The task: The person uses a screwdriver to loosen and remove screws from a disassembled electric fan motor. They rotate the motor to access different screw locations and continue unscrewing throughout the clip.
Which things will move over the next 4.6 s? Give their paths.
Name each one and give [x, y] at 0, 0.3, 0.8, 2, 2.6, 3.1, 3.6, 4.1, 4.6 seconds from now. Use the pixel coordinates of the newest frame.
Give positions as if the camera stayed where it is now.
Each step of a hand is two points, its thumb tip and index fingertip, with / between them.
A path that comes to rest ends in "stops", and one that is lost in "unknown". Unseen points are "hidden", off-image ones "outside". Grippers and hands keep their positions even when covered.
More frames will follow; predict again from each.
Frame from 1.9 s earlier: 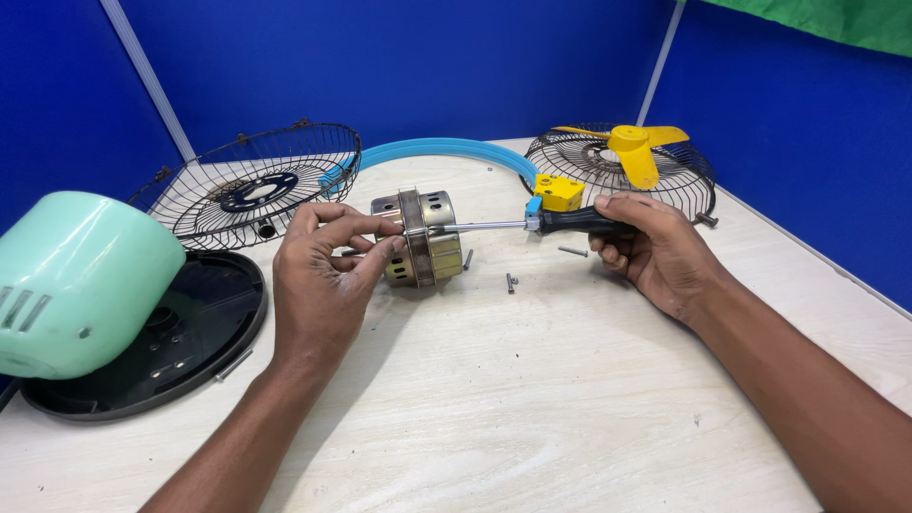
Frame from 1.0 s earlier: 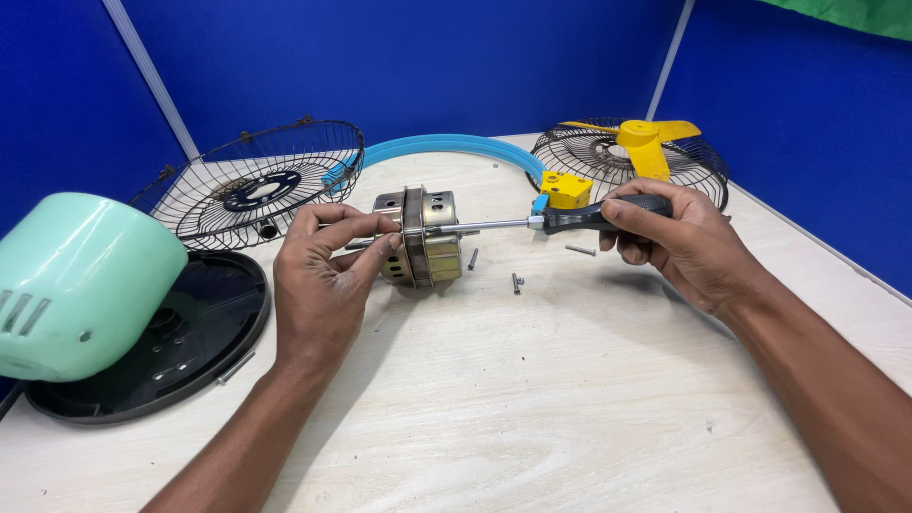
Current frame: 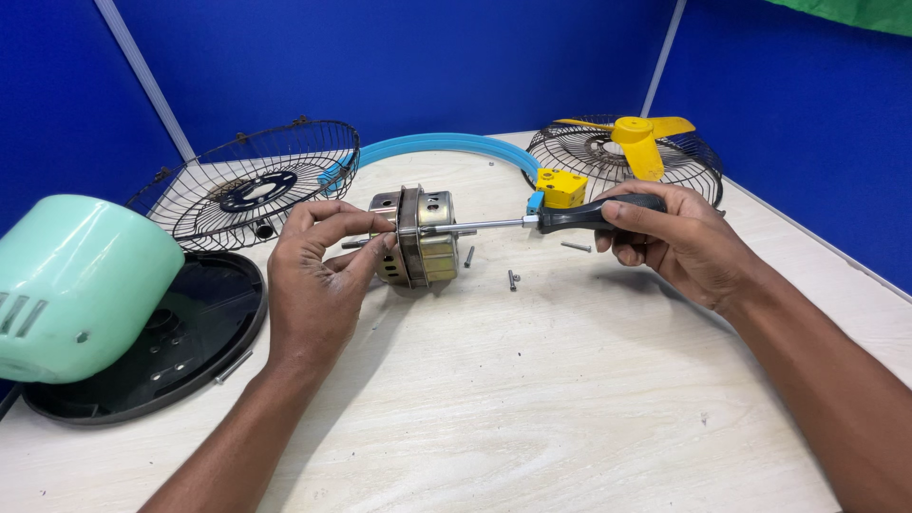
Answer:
black-handled screwdriver: [546, 219] [544, 220] [547, 217] [639, 133] [628, 133] [627, 139] [623, 143] stops
long silver screw: [576, 245] [576, 245] [576, 245] [576, 245] [576, 245] [576, 245] [576, 245] [582, 289] [527, 300]
left hand: [387, 241]/[390, 234] [388, 242]/[388, 235] [389, 246]/[390, 241] [570, 239]/[573, 242] [581, 275]/[585, 266] [536, 301]/[507, 292] [562, 294]/[554, 264] [568, 301]/[529, 263] [564, 336]/[506, 326]
right hand: [607, 211]/[601, 216] [609, 218]/[600, 214] [612, 209]/[608, 212] [703, 142]/[693, 153] [697, 142]/[690, 157] [694, 148]/[686, 160] [688, 150]/[678, 159] stops

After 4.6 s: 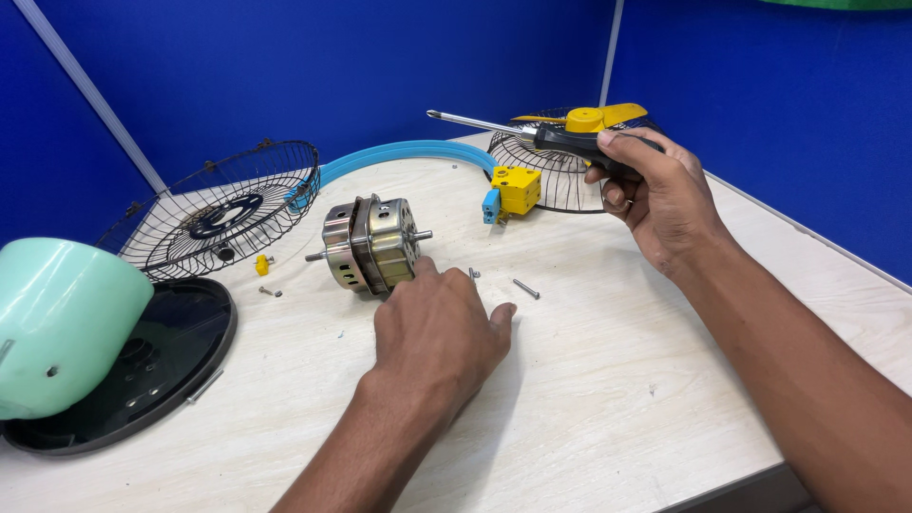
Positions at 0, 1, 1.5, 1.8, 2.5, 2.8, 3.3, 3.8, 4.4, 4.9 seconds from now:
black-handled screwdriver: [546, 137] [526, 149] [468, 174] [421, 202] [379, 204] [381, 206] [387, 193] [396, 198] [431, 186] [431, 231]
metal fan motor: [369, 245] [369, 245] [369, 245] [358, 252] [353, 261] [351, 258] [357, 249] [363, 257] stops
long silver screw: hidden [344, 266] [284, 250] hidden hidden hidden hidden hidden hidden hidden
left hand: [512, 322]/[459, 318] [332, 291]/[334, 272] [289, 266]/[299, 258] [363, 299]/[321, 209] [349, 268]/[342, 239] [347, 253]/[356, 250] [345, 216]/[348, 271] [335, 207]/[343, 272] [335, 215]/[326, 233] [277, 215]/[296, 211]
right hand: [603, 138]/[601, 148] [583, 150]/[582, 156] [519, 190]/[517, 191] [445, 235]/[455, 208] [393, 224]/[418, 223] [391, 232]/[421, 225] [388, 240]/[420, 222] [396, 256]/[424, 226] [446, 194]/[452, 206] [462, 250]/[462, 228]

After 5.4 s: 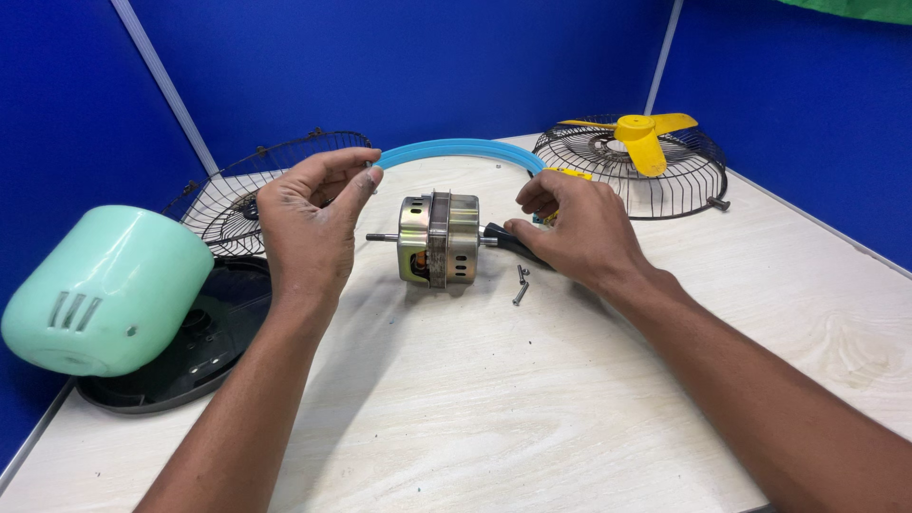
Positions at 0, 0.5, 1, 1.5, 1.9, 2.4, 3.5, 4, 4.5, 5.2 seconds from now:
long silver screw: [370, 165] [440, 194] [453, 206] [452, 223] [458, 224] [463, 221] [456, 215] stops
left hand: [374, 175]/[374, 163] [416, 195]/[421, 185] [420, 223]/[395, 171] [431, 263]/[411, 203] [424, 256]/[413, 204] [428, 254]/[413, 205] [432, 253]/[413, 206] [432, 252]/[411, 206] [433, 254]/[412, 208] [426, 263]/[408, 199]
right hand: [513, 229]/[525, 205] [469, 217]/[458, 190] [478, 219]/[474, 209] [475, 234]/[475, 228] [481, 233]/[483, 228] [488, 231]/[493, 227] [482, 230]/[484, 226] [483, 231]/[488, 227] [486, 225]/[484, 218] [489, 221]/[488, 215]

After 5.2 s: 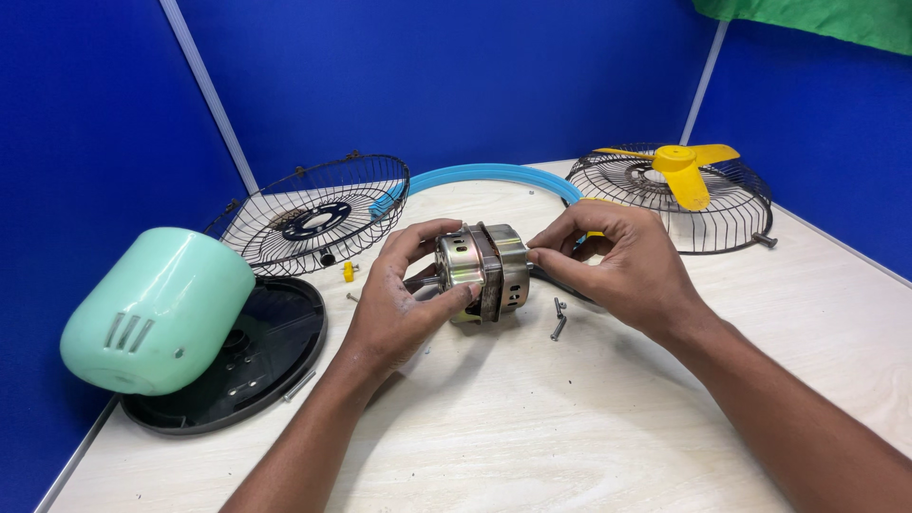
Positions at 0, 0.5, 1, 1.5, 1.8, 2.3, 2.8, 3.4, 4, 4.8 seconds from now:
black-handled screwdriver: hidden hidden hidden hidden hidden hidden hidden [537, 267] [540, 267] [581, 208]
long silver screw: [514, 252] [516, 255] [512, 262] [507, 270] [505, 270] [504, 266] [497, 264] [483, 270] stops
left hand: [475, 298]/[458, 233] [475, 296]/[456, 233] [474, 296]/[458, 235] [477, 296]/[459, 236] [477, 296]/[459, 236] [476, 297]/[458, 235] [476, 296]/[458, 237] [472, 280]/[459, 262] [470, 279]/[466, 273] [465, 276]/[465, 272]
right hand: [539, 260]/[539, 254] [537, 265]/[534, 256] [534, 269]/[527, 254] [524, 273]/[522, 257] [528, 270]/[529, 259] [528, 267]/[528, 258] [523, 271]/[523, 262] [568, 220]/[560, 218] [567, 291]/[567, 265] [594, 234]/[600, 225]

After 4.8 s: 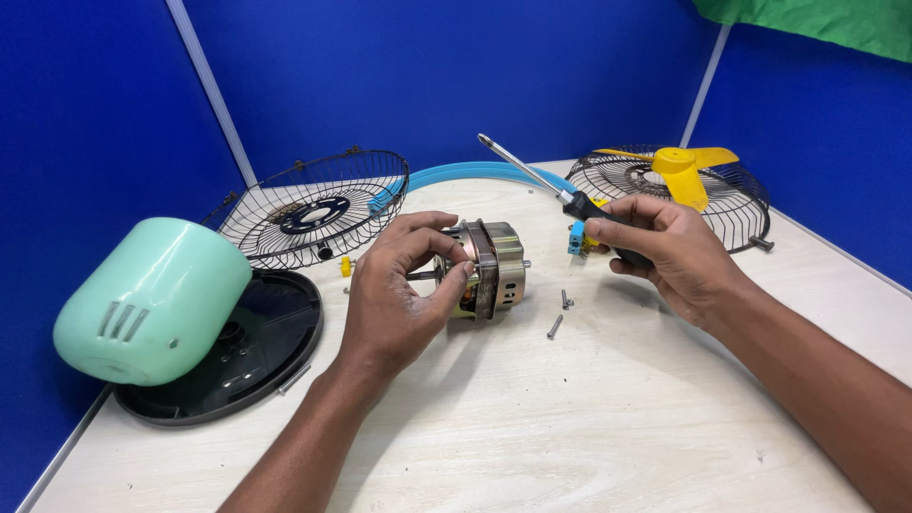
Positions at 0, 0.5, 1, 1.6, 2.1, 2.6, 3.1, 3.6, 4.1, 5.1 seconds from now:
black-handled screwdriver: [579, 205] [599, 208] [599, 212] [606, 214] [596, 248] [591, 248] [587, 253] stops
metal fan motor: [480, 269] [477, 271] [468, 265] stops
left hand: [462, 271]/[462, 268] [468, 290]/[458, 270] [459, 282]/[449, 263] [454, 277]/[441, 255] [445, 268]/[445, 263] [443, 266]/[443, 262] [443, 271]/[442, 262] [299, 345]/[308, 332] [349, 311]/[354, 289] [406, 270]/[398, 254]
right hand: [592, 231]/[597, 222] [609, 231]/[615, 217] [614, 239]/[624, 223] [620, 242]/[634, 223] [611, 271]/[623, 245] [606, 272]/[617, 250] [601, 272]/[611, 236] [608, 274]/[614, 250] stops

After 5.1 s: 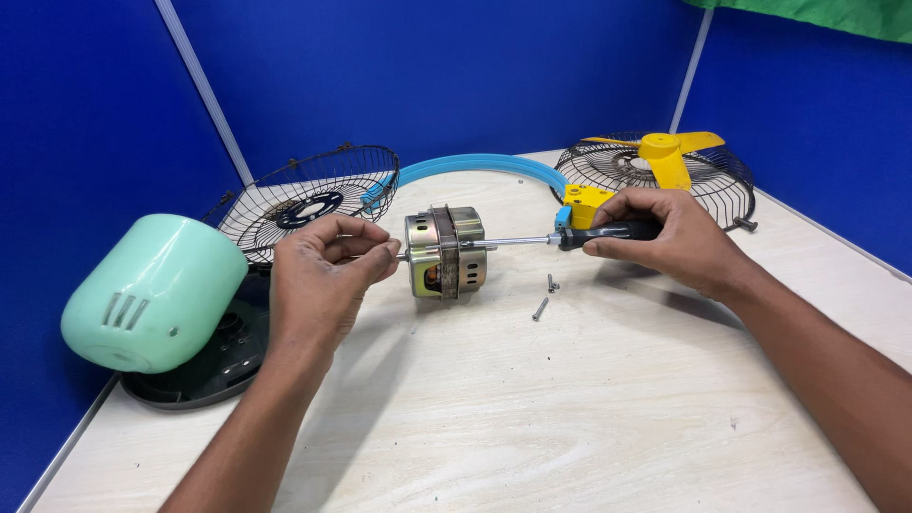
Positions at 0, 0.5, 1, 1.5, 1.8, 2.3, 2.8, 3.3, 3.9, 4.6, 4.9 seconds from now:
left hand: [390, 257]/[382, 242] [407, 246]/[412, 238] [424, 254]/[421, 240] [421, 252]/[420, 240] [417, 251]/[414, 246] [420, 252]/[413, 250] [420, 249]/[422, 241] stops
right hand: [589, 255]/[598, 235] [587, 255]/[596, 234] [588, 255]/[595, 236] [585, 257]/[595, 238] [585, 257]/[595, 240] [606, 262]/[600, 228] [620, 227]/[613, 240] [620, 197]/[620, 226] [649, 206]/[638, 209] [646, 199]/[642, 240] [642, 197]/[640, 236]

